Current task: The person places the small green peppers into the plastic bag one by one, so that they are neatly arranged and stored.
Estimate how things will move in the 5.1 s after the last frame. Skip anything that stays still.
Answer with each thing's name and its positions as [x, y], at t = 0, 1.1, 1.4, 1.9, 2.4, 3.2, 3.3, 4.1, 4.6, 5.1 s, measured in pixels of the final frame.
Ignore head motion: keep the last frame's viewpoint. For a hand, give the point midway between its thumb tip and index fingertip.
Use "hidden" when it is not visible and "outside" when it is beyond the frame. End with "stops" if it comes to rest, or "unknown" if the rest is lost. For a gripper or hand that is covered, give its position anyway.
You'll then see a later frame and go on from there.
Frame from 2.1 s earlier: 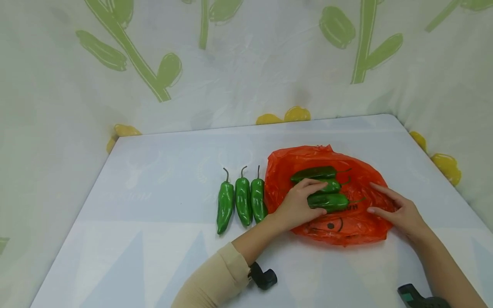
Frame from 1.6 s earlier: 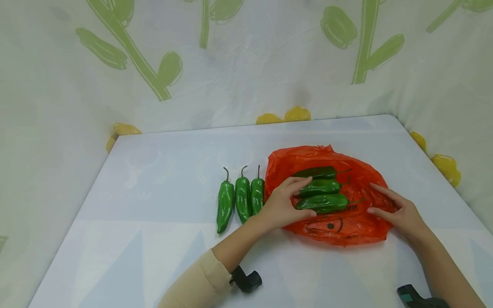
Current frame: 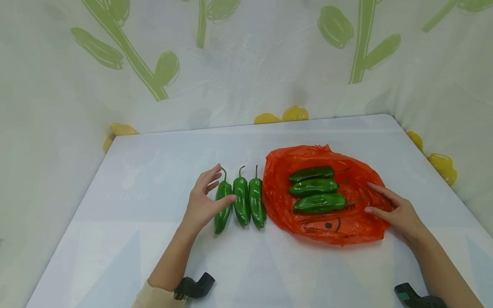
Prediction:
small green pepper: [223, 205] [218, 201] [216, 198] [217, 193] [236, 182] [287, 180] [296, 182] [334, 207] [328, 216] [322, 218]
left hand: [227, 182] [224, 190] [221, 187] [222, 182] [245, 172] [299, 175] [307, 177] [346, 208] [339, 215] [332, 217]

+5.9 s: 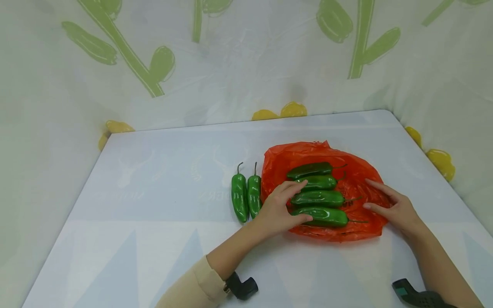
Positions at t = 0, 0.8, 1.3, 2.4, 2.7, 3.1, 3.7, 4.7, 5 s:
small green pepper: [240, 198] [240, 198] [240, 198] [239, 197] [238, 194] [234, 188] [243, 175] [265, 166] [276, 165]
left hand: [310, 200] [262, 184] [242, 181] [242, 187] [239, 186] [236, 181] [246, 169] [270, 159] [281, 159]

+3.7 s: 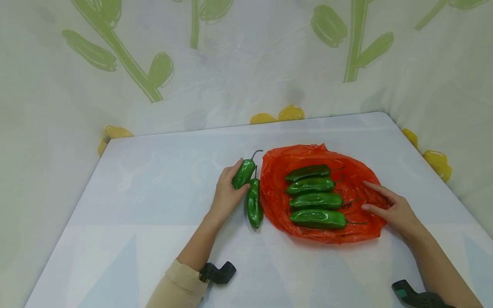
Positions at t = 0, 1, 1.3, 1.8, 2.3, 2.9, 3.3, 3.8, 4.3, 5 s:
small green pepper: [241, 178] [263, 169] [274, 167] [294, 170] [308, 175] [316, 181] [317, 184] [317, 188] stops
left hand: [244, 172] [268, 162] [279, 161] [300, 164] [315, 170] [323, 178] [325, 185] [328, 188] [322, 184] [303, 178]

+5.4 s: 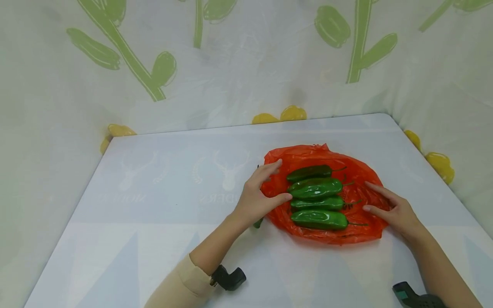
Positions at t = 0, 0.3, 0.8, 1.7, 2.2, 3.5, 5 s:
small green pepper: [257, 214] [257, 214] [257, 214] [254, 202] [248, 198] [244, 182] [277, 178]
left hand: [286, 178] [269, 179] [260, 182] [259, 192] [250, 188] [246, 176] [278, 174]

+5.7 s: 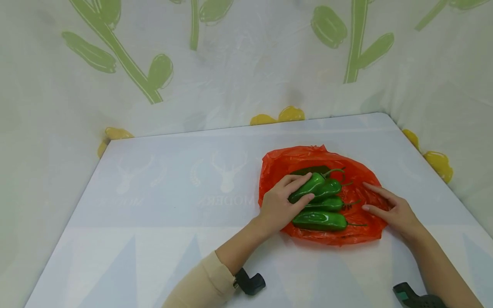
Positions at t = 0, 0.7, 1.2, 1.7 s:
small green pepper: [303, 189] [319, 204] stops
left hand: [312, 186] [329, 206] stops

